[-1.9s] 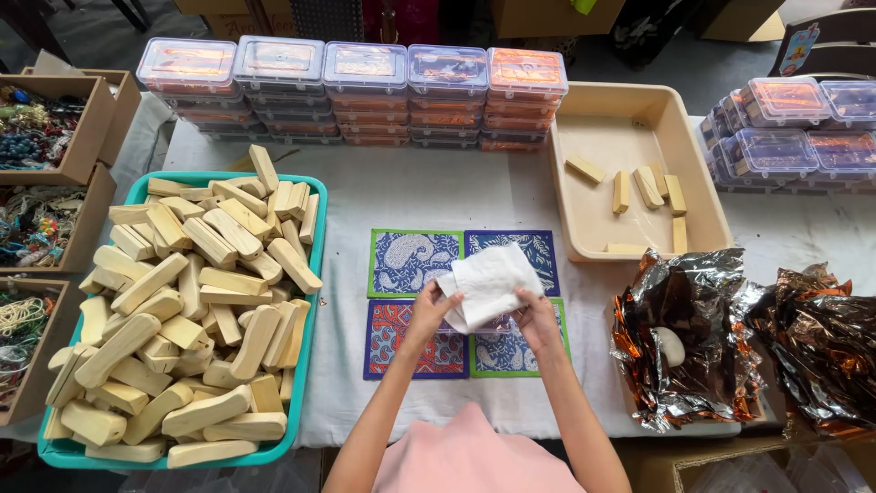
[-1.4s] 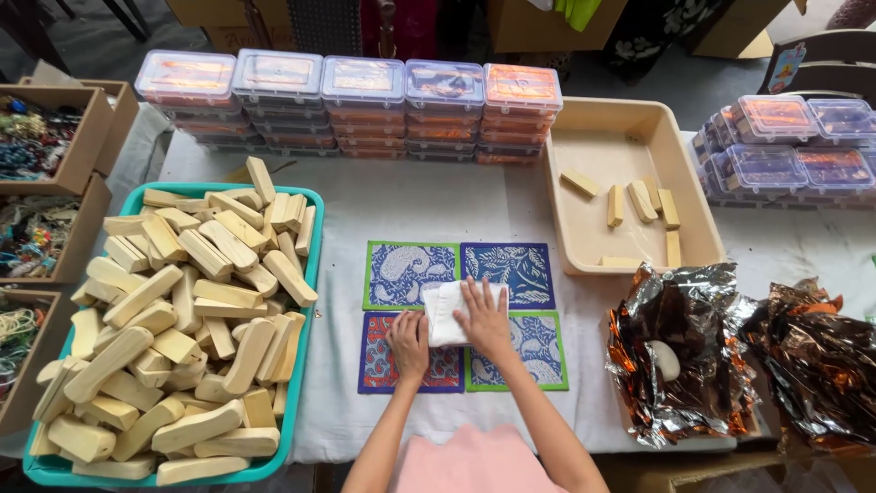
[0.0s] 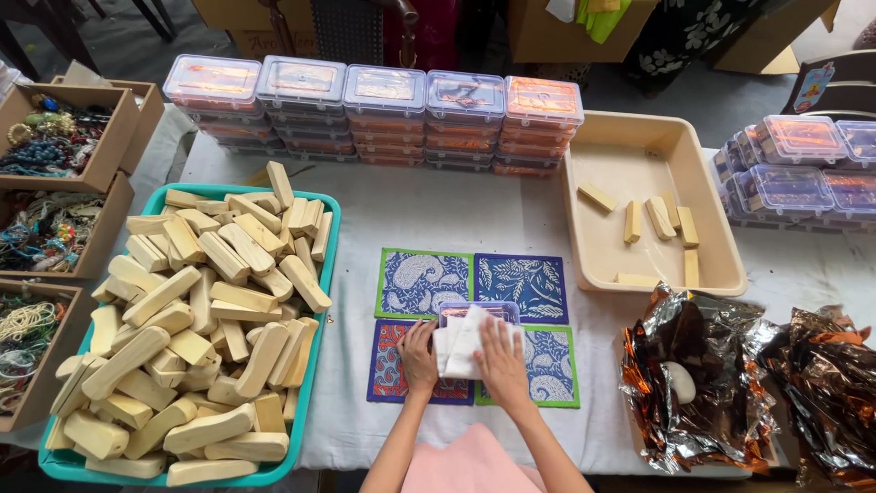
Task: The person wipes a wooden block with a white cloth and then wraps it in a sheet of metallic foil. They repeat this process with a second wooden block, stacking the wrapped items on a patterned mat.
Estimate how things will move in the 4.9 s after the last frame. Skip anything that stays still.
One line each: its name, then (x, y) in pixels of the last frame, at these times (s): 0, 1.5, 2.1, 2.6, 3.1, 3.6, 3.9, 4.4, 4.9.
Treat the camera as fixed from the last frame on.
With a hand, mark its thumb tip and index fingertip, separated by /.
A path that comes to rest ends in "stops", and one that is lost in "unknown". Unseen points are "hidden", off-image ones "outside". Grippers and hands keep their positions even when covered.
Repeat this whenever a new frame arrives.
white cloth: (468, 342) (504, 299) (449, 309) (461, 317) (485, 310) (467, 335) (494, 318) (477, 336) (505, 344)
left hand: (438, 336)/(433, 320) (462, 351)/(441, 319) (456, 356)/(437, 333) (462, 358)/(440, 321) (462, 356)/(442, 322) (450, 357)/(436, 329) (462, 356)/(444, 321) (450, 358)/(445, 324) (460, 355)/(444, 320)
right hand: (475, 350)/(484, 319) (517, 306)/(516, 305) (443, 321)/(450, 291) (455, 341)/(462, 309) (480, 326)/(510, 295) (467, 356)/(473, 326) (496, 332)/(514, 305) (461, 353)/(469, 327) (528, 365)/(504, 344)

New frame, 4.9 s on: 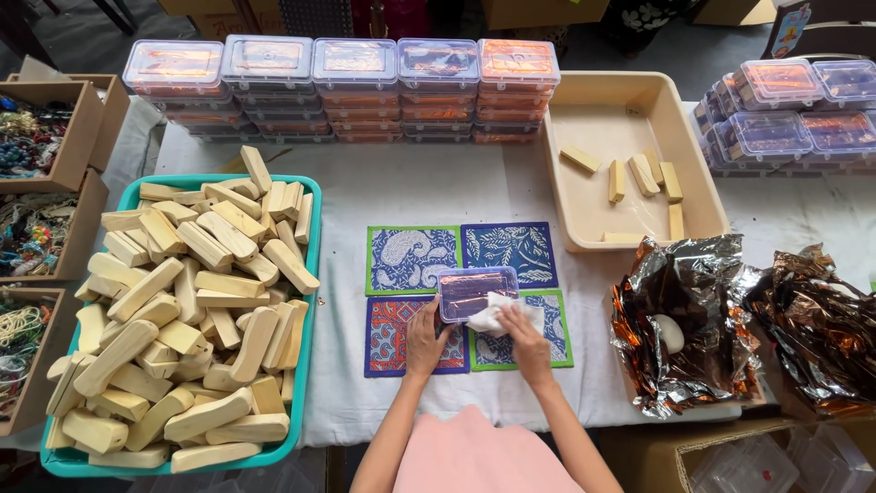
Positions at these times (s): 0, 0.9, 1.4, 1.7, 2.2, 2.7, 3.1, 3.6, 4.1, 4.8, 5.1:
white cloth: (498, 314) (584, 300) (584, 300) (584, 300) (584, 300) (584, 300) (584, 300) (584, 300) (584, 300) (531, 298) (499, 326)
clear plastic lidded box with copper foil contents: (478, 294) (475, 291) (474, 286) (478, 226) (489, 195) (500, 166) (505, 159) stops
left hand: (455, 327)/(436, 294) (467, 328)/(435, 293) (470, 311)/(456, 279) (476, 249)/(457, 223) (480, 212)/(469, 187) (493, 180)/(482, 155) (497, 172)/(486, 147) (507, 222)/(488, 179) (510, 348)/(505, 314) (496, 316)/(486, 299) (494, 322)/(485, 316)
right hand: (522, 331)/(497, 312) (509, 329)/(519, 303) (509, 327)/(518, 302) (508, 327)/(516, 303) (509, 326)/(516, 301) (511, 327)/(518, 303) (511, 325)/(518, 300) (513, 323)/(519, 299) (517, 322)/(524, 297) (551, 308)/(548, 297) (516, 312)/(515, 294)

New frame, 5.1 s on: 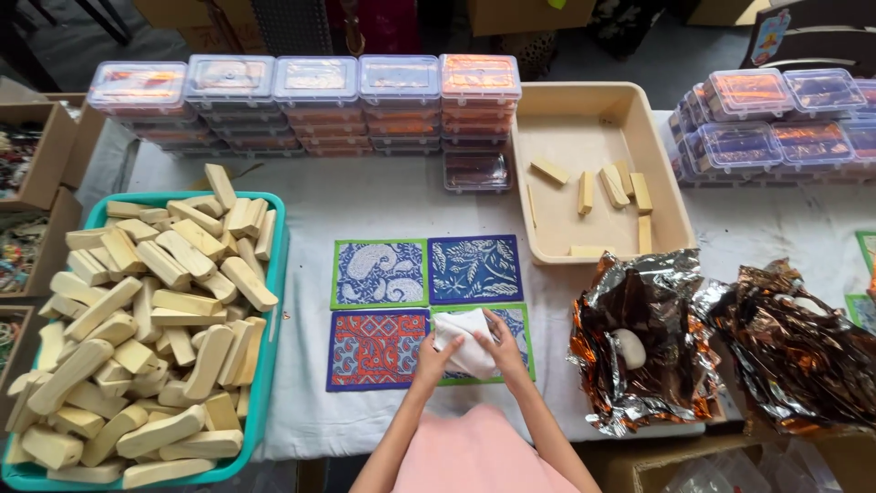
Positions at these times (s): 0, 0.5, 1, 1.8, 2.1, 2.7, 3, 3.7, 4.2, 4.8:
white cloth: (467, 341) (462, 338) (464, 335) (464, 335) (464, 336) (465, 335) (465, 333) (465, 334) (464, 337) (377, 343)
pale wooden block: (590, 251) (590, 251) (591, 251) (577, 245) (570, 244) (540, 195) (544, 200) (567, 196) (475, 294) (383, 311)
pale wooden block: (532, 205) (532, 205) (532, 205) (532, 205) (532, 205) (536, 202) (541, 213) (577, 199) (485, 299) (392, 320)
left hand: (461, 338)/(454, 330) (454, 345)/(445, 330) (452, 341)/(448, 336) (446, 335)/(446, 335) (446, 336)/(447, 336) (446, 334)/(445, 333) (446, 332)/(444, 331) (448, 334)/(445, 333) (449, 338)/(444, 330) (367, 350)/(359, 346)
right hand: (481, 328)/(483, 309) (512, 319)/(524, 296) (591, 247)/(592, 225) (575, 224)/(575, 219) (564, 247)/(565, 229) (533, 211)/(550, 185) (540, 219)/(553, 192) (556, 214)/(584, 195) (482, 310)/(489, 276) (418, 327)/(417, 290)

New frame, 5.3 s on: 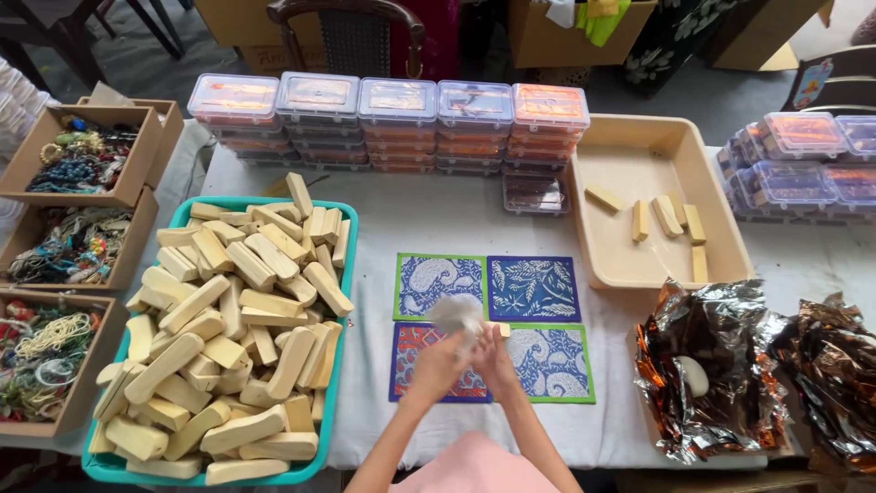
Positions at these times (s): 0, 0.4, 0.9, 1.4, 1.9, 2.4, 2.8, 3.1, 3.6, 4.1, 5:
white cloth: (458, 319) (510, 334) (504, 342) (492, 331) (502, 338) (495, 318) (551, 346) (545, 349) (535, 346) (542, 326) (528, 348)
pale wooden block: (498, 330) (498, 330) (498, 330) (498, 330) (498, 330) (498, 330) (498, 330) (503, 328) (496, 321) (557, 349) (531, 345)
pale wooden block: (500, 340) (538, 344) stops
left hand: (471, 354)/(469, 336) (507, 367)/(507, 354) (484, 337)/(483, 339) (490, 340)/(484, 320) (487, 342)/(457, 321) (511, 330)/(511, 305) (521, 336)/(519, 323) (476, 352)/(480, 324) (482, 336)/(470, 326) (536, 374)/(535, 352) (499, 335)/(501, 327)
right hand: (496, 328)/(477, 319) (542, 327)/(511, 316) (533, 325)/(511, 320) (512, 331)/(496, 326) (512, 336)/(504, 327) (530, 329)/(521, 315) (572, 335)/(541, 316) (568, 334)/(537, 318) (560, 338)/(539, 322) (554, 322)/(538, 319) (536, 327)/(522, 332)

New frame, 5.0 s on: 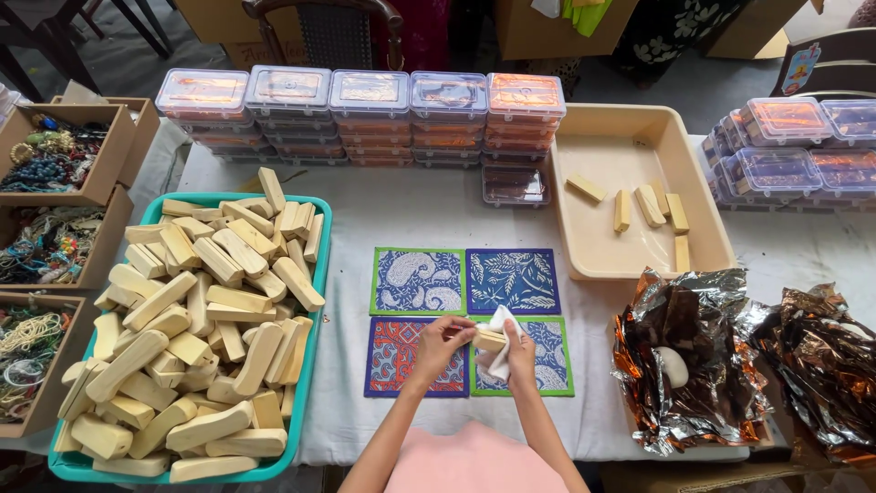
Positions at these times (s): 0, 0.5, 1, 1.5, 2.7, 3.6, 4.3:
white cloth: (502, 342) (485, 342) (488, 342) (502, 330) (491, 339) (518, 328) (485, 300)
pale wooden block: (490, 340) (484, 335) (473, 339) (500, 355) (493, 357) (506, 359) hidden
left hand: (470, 330)/(472, 322) (492, 360)/(465, 310) (459, 325)/(451, 301) (500, 373)/(482, 327) (494, 363)/(474, 319) (504, 375)/(497, 347) (444, 366)/(442, 347)
right hand: (510, 322)/(497, 327) (496, 324)/(481, 318) (489, 327)/(479, 329) (513, 322)/(497, 321) (501, 328)/(487, 324) (530, 329)/(516, 325) (488, 326)/(496, 297)

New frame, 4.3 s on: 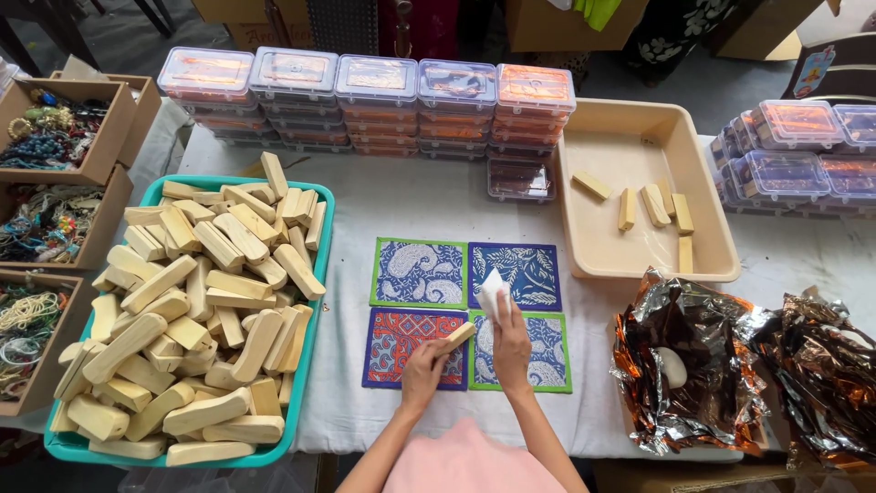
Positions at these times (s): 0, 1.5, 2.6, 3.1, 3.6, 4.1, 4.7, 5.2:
white cloth: (493, 293) (485, 323) (489, 325) (478, 334) (479, 330) (476, 331) (488, 323) (509, 320)
pale wooden block: (458, 336) (490, 321) (495, 339) (484, 331) (485, 330) (481, 331) (482, 342) (511, 349)
left hand: (449, 358)/(447, 339) (486, 358)/(478, 335) (494, 357)/(473, 322) (509, 416)/(599, 454) unknown
right hand: (495, 319)/(504, 291) (502, 316)/(488, 309) (505, 316)/(498, 308) (494, 319)/(488, 307) (494, 318)/(491, 304) (492, 318)/(486, 306) (495, 318)/(485, 327) (529, 320)/(509, 319)

